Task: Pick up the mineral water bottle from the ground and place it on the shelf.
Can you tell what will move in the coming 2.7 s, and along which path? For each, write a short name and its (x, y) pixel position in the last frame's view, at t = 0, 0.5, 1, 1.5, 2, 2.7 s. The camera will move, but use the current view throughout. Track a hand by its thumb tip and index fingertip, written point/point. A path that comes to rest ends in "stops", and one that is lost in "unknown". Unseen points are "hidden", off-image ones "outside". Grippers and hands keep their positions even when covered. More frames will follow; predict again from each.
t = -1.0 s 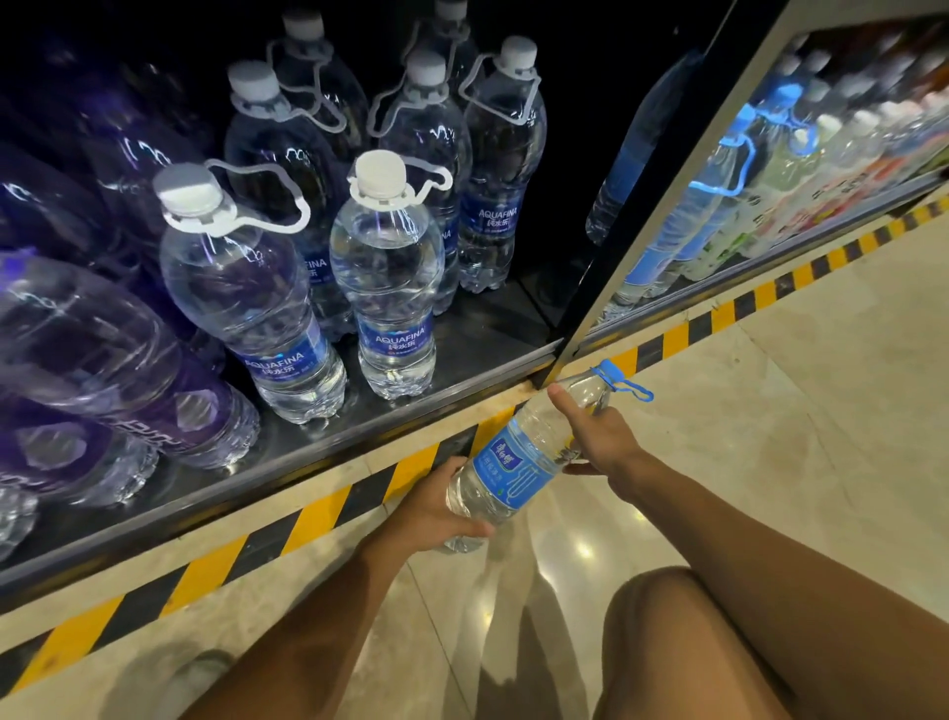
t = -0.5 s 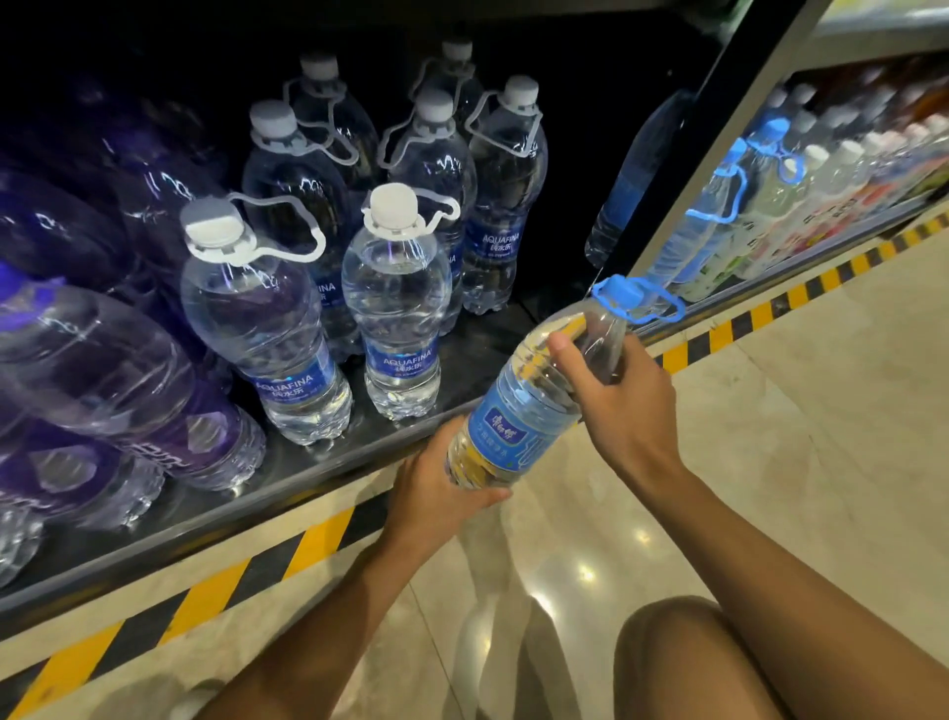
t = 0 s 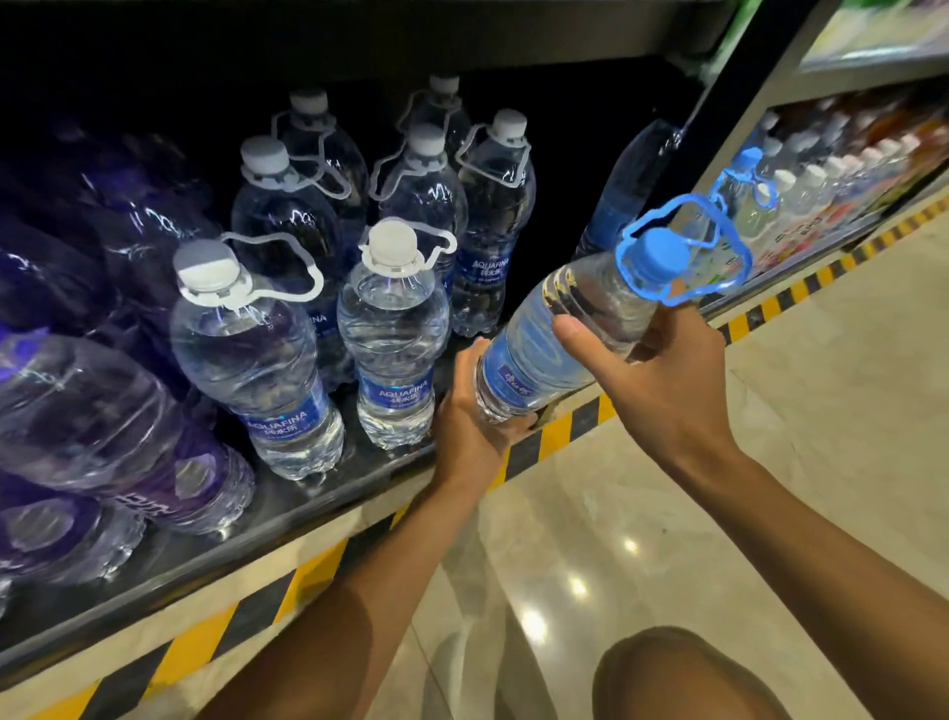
water bottle with blue cap and blue handle: (560, 336) (523, 326) (510, 304) (510, 299) (509, 305) (512, 309)
left hand: (534, 419)/(492, 350) (511, 395)/(466, 337) (513, 379)/(448, 346) (510, 377)/(447, 346) (443, 438)/(395, 410) (425, 401)/(358, 372)
right hand: (571, 313)/(601, 279) (508, 318)/(546, 278) (490, 289)/(530, 253) (497, 304)/(538, 256) (492, 327)/(546, 271) (477, 373)/(511, 329)

